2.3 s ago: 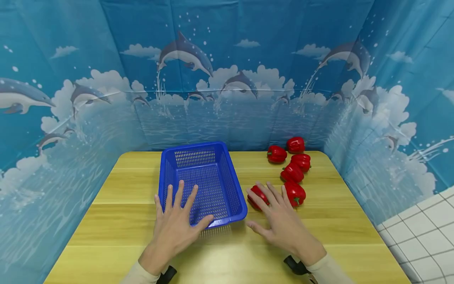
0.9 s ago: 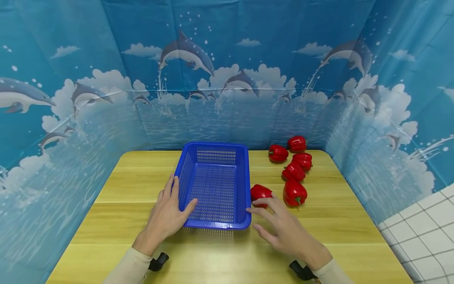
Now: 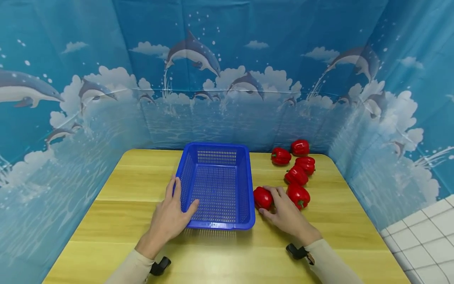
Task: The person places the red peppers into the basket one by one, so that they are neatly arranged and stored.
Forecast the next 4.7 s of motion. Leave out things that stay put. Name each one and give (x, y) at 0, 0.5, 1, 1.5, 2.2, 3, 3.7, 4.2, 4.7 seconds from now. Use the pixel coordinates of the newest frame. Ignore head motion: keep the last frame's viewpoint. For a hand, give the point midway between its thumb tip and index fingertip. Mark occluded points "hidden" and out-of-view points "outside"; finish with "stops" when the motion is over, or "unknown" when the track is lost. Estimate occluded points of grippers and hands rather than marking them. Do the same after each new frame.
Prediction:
red bell pepper: (264, 198) (264, 196) (266, 184) (264, 172) (241, 163) (212, 158) (201, 164) stops
right hand: (269, 199) (271, 196) (274, 185) (271, 172) (247, 163) (218, 158) (211, 162) (211, 164) (218, 165)

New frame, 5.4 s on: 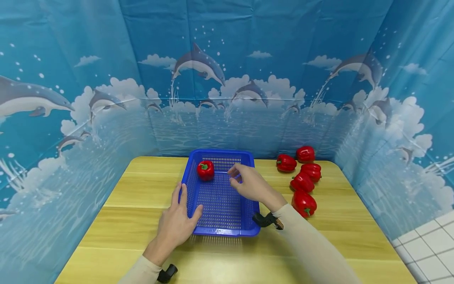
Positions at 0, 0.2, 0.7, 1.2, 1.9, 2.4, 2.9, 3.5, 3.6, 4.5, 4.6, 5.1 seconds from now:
right hand: (236, 178) (241, 179) (261, 184) (282, 189) (303, 200) (305, 203) (304, 203) (304, 203) (304, 203) (306, 200) (306, 200) (302, 200)

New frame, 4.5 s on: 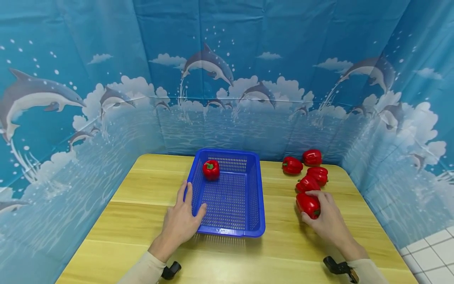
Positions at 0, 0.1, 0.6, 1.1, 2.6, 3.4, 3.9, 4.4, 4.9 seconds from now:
red bell pepper: (308, 205) (308, 205) (304, 205) (297, 199) (257, 168) (238, 163) (232, 163) (228, 167) (228, 169)
right hand: (311, 204) (311, 203) (307, 204) (303, 198) (262, 167) (242, 163) (236, 162) (233, 167) (233, 168)

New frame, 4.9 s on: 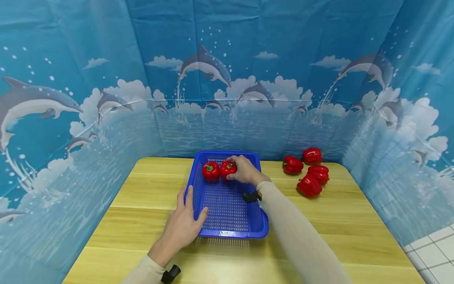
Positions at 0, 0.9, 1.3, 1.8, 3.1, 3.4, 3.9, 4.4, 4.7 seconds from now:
right hand: (233, 169) (236, 166) (239, 164) (245, 165) (304, 177) (305, 180) (308, 184) (305, 187) (304, 187)

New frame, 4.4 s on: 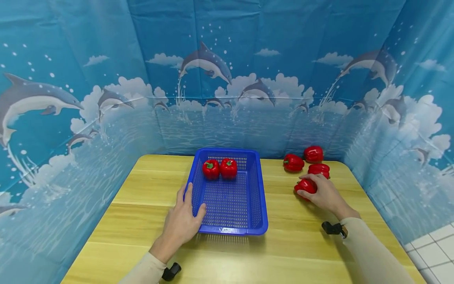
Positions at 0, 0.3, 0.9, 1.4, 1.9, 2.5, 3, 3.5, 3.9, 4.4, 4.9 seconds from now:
red bell pepper: (306, 189) (305, 189) (304, 189) (301, 188) (294, 184) (284, 180) (275, 177) (263, 173) (257, 170) (249, 168) (234, 167)
right hand: (305, 185) (305, 186) (304, 186) (302, 184) (295, 181) (287, 179) (276, 175) (265, 172) (259, 169) (251, 167) (238, 165)

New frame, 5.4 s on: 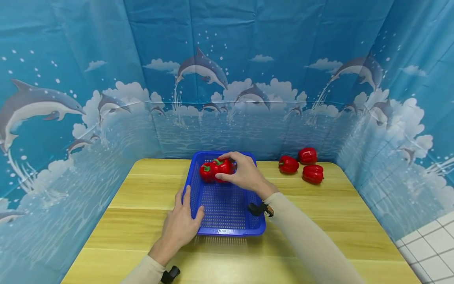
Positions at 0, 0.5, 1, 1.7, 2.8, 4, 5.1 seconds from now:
red bell pepper: (223, 170) (214, 175) (210, 180) (207, 186) (204, 189) stops
right hand: (224, 167) (217, 172) (214, 179) (211, 185) (213, 184) (249, 165) (287, 162)

